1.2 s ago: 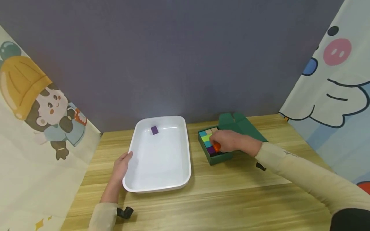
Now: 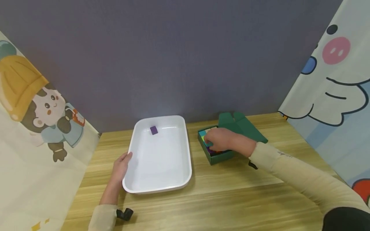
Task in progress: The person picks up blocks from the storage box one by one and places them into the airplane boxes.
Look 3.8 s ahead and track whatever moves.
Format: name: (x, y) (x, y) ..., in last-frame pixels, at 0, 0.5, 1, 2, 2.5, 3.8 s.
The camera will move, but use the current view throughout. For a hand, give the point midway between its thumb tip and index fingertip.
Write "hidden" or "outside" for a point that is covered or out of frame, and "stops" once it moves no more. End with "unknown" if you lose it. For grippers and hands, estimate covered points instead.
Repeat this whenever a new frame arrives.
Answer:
purple block: (154, 130) (154, 130) (157, 133) (165, 140) (202, 148) (224, 145)
right hand: (210, 148) (156, 137) (150, 132) (165, 142) (202, 150) (225, 147)

